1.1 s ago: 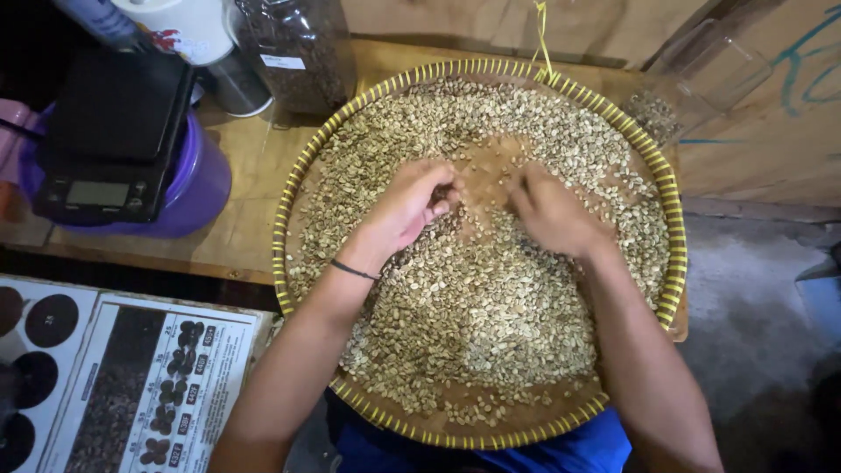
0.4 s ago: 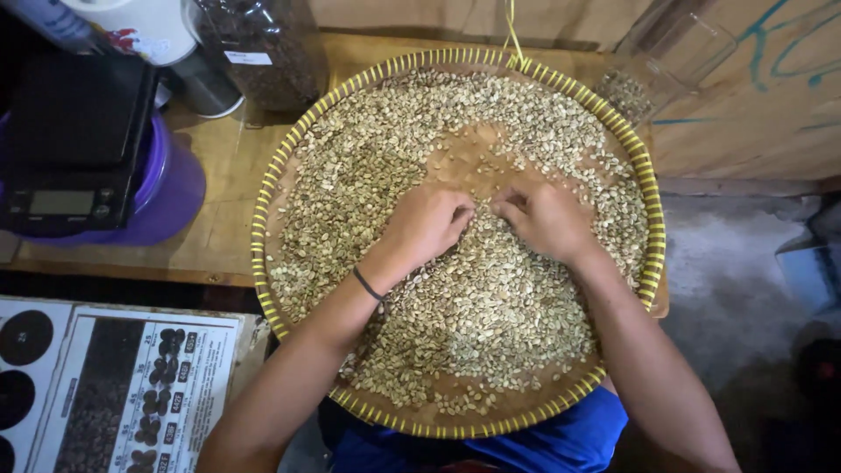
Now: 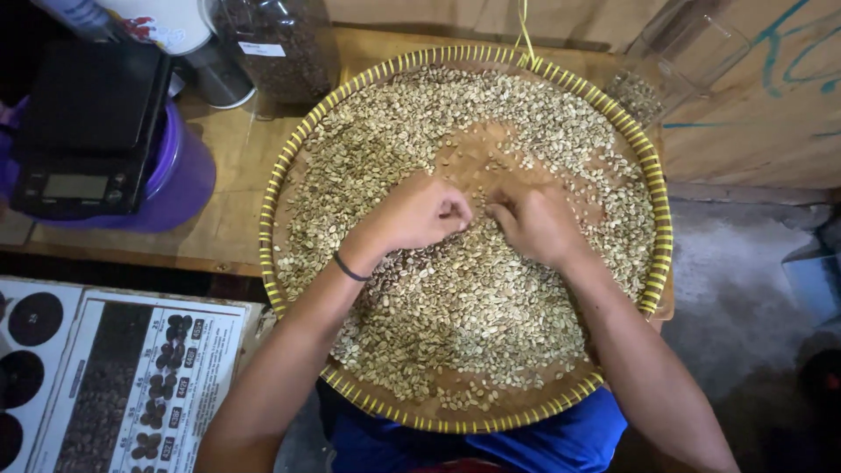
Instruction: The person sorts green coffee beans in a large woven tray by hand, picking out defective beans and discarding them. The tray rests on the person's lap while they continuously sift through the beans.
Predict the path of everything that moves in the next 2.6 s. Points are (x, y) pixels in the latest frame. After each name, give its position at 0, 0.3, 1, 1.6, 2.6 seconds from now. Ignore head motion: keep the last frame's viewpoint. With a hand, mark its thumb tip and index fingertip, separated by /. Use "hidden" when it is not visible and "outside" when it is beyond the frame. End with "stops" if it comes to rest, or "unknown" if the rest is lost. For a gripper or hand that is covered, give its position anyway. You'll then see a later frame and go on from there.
left hand: (457, 229)/(463, 232) (465, 230)/(468, 228) (459, 220)/(453, 222) (453, 186)/(461, 191) (443, 230)/(452, 226)
right hand: (488, 218)/(485, 211) (518, 198)/(511, 195) (511, 203)/(510, 206) (475, 244)/(470, 237) (503, 236)/(501, 228)

